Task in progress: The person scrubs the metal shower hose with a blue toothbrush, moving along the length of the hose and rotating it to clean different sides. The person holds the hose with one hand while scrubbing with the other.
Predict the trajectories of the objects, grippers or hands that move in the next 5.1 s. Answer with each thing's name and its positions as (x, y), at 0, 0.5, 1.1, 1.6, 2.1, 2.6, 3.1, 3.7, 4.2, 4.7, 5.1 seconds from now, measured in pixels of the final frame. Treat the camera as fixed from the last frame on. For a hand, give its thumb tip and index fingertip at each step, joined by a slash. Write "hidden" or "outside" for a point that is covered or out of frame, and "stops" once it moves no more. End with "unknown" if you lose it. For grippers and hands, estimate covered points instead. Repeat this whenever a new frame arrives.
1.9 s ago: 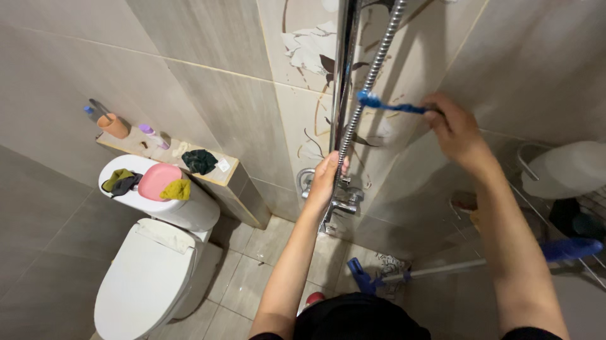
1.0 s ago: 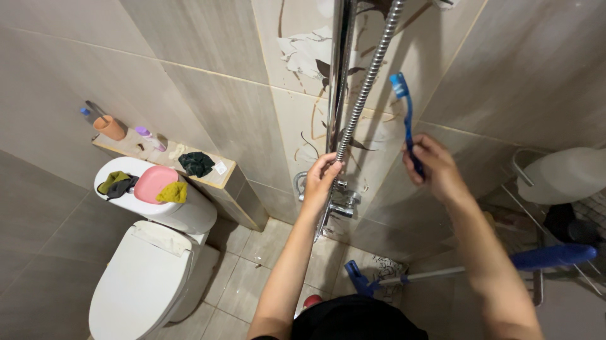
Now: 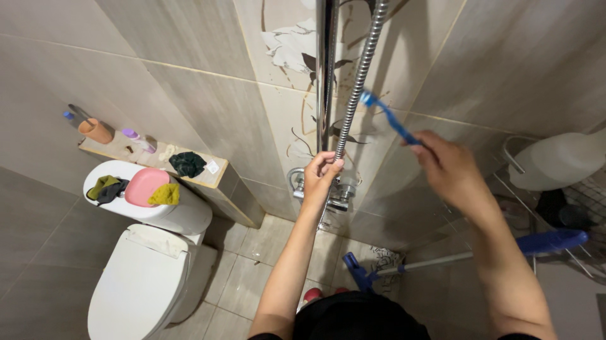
blue toothbrush: (394, 123) (398, 124) (387, 124) (388, 113) (384, 125) (378, 149) (377, 149) (403, 130) (380, 155) (369, 170) (368, 171)
metal shower hose: (351, 110) (351, 112) (351, 116) (353, 111) (348, 116) (350, 117) (349, 117) stops
left hand: (341, 162)/(338, 155) (341, 162)/(342, 160) (339, 163)/(345, 157) (344, 163)/(338, 154) (339, 162)/(335, 156) (331, 161)/(343, 169) (328, 161)/(340, 176) (330, 168)/(344, 174) (340, 168)/(348, 166) (340, 173)/(343, 164) (335, 178)/(340, 174)
right hand: (415, 148)/(408, 141) (420, 151)/(412, 145) (428, 151)/(416, 126) (432, 152)/(415, 123) (430, 155)/(414, 133) (420, 169)/(403, 151) (413, 159)/(401, 147) (417, 163)/(403, 158) (400, 176)/(384, 177) (386, 190)/(370, 188) (381, 196)/(367, 190)

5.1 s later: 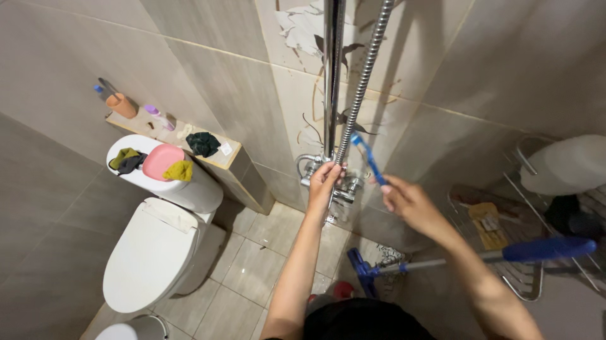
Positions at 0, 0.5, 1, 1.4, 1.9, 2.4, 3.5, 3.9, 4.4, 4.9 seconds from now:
blue toothbrush: (371, 161) (362, 165) (353, 171) (348, 173) (345, 160) (372, 127) (362, 172) (379, 154) (376, 151) (386, 139)
metal shower hose: (355, 110) (350, 117) (349, 120) (352, 124) (348, 128) (347, 132) (352, 123) (351, 119) stops
left hand: (339, 166)/(345, 164) (323, 167)/(336, 181) (323, 172)/(332, 170) (330, 177)/(328, 170) (327, 179)/(324, 171) (324, 184)/(321, 175) (315, 176)/(328, 183) (317, 175)/(329, 181) (327, 177)/(332, 175) (335, 178)/(340, 177)
right hand: (381, 187)/(369, 181) (403, 183)/(389, 172) (383, 186)/(369, 170) (374, 199)/(366, 178) (370, 192)/(366, 173) (395, 166)/(396, 146) (388, 185)/(379, 169) (388, 181)/(383, 168) (392, 175)/(377, 170) (403, 164)/(386, 159)

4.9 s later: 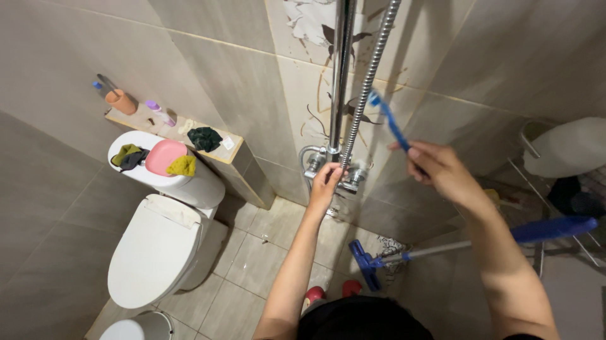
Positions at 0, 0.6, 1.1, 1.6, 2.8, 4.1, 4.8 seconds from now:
blue toothbrush: (394, 127) (404, 122) (380, 153) (363, 181) (371, 164) (350, 161) (350, 174)
metal shower hose: (360, 108) (365, 111) (356, 111) (358, 109) (352, 105) (336, 109) (341, 111)
left hand: (340, 169)/(345, 168) (343, 168)/(350, 170) (336, 166)/(345, 165) (338, 165)/(344, 162) (323, 166)/(334, 172) (307, 176)/(316, 177) (319, 179)/(318, 172)
right hand: (412, 151)/(394, 147) (423, 143)/(406, 148) (394, 174)/(381, 180) (370, 196)/(363, 200) (385, 179)/(382, 169) (371, 176)/(365, 166) (370, 185)/(363, 175)

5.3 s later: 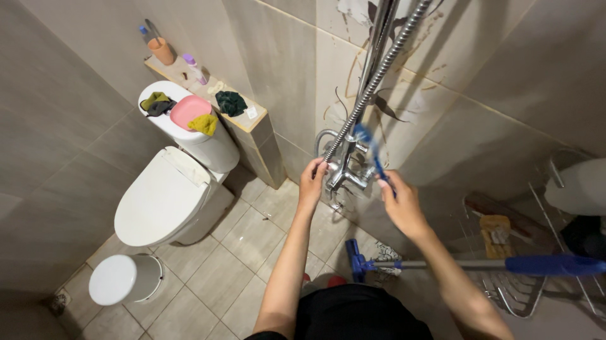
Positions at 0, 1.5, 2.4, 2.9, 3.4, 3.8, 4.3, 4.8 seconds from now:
blue toothbrush: (377, 161) (383, 152) (375, 165) (325, 177) (325, 179) (322, 181) (324, 174) (340, 183)
metal shower hose: (365, 99) (374, 109) (360, 115) (348, 125) (339, 137) (338, 136) (336, 132) (341, 132)
left hand: (325, 164)/(327, 160) (334, 172)/(342, 180) (313, 165)/(321, 174) (301, 168)/(309, 177) (295, 172)/(304, 180) (292, 171)/(302, 181) (285, 169)/(291, 186) (287, 176)/(295, 180)
right hand: (380, 181)/(379, 175) (402, 171)/(387, 174) (385, 188)/(385, 181) (343, 193)/(339, 182) (337, 196)/(335, 184) (332, 196)/(331, 186) (337, 190)/(334, 179) (334, 203)/(329, 199)

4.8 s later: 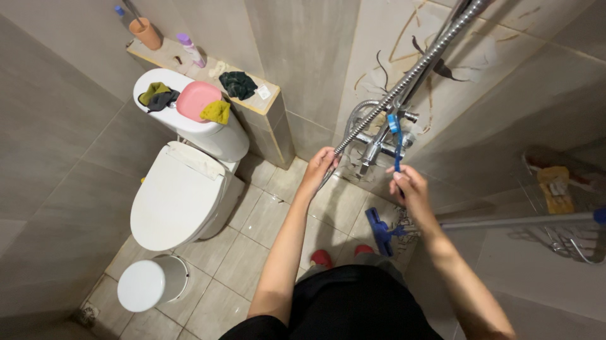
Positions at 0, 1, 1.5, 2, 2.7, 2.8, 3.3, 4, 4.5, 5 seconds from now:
blue toothbrush: (398, 153) (368, 170) (369, 161) (365, 171) (378, 157) (378, 155) (352, 159) (318, 179) (304, 185) (312, 179)
metal shower hose: (387, 97) (389, 97) (393, 99) (396, 99) (392, 104) (390, 102) (367, 104) (355, 106) (337, 106) (349, 102)
left hand: (332, 153)/(339, 156) (337, 154)/(339, 152) (347, 161)/(341, 154) (346, 160)/(341, 155) (340, 166)/(339, 168) (335, 166)/(336, 166) (313, 165)/(311, 162) (285, 158)/(294, 167) (259, 169)/(276, 175) (271, 167)/(287, 175)
right hand: (394, 175)/(386, 172) (374, 186)/(367, 186) (388, 178)/(382, 165) (383, 188)/(377, 176) (390, 178)/(388, 166) (390, 175)/(388, 164) (366, 179)/(362, 168) (332, 195)/(326, 186) (318, 199)/(311, 188) (325, 192)/(320, 180)

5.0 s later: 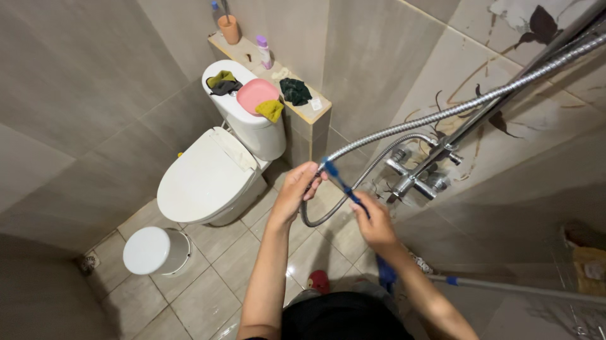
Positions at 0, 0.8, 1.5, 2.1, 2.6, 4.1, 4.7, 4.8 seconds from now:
blue toothbrush: (346, 189) (384, 188) (389, 202) (373, 198) (360, 185) (340, 177) (351, 167) (361, 159)
metal shower hose: (402, 127) (427, 133) (442, 144) (424, 144) (389, 129) (389, 132) (401, 135) (404, 137)
left hand: (313, 166)/(324, 178) (353, 180)/(346, 172) (370, 185)/(361, 177) (356, 179)/(348, 172) (314, 167)/(309, 159) (318, 168)/(315, 156) (337, 168)/(330, 155) (340, 168)/(333, 156)
right hand: (354, 204)/(352, 193) (388, 213)/(385, 202) (400, 229)/(392, 215) (383, 221)/(378, 208) (365, 208)/(355, 203) (349, 197)/(344, 182) (354, 185)/(348, 161) (356, 177)/(349, 157)

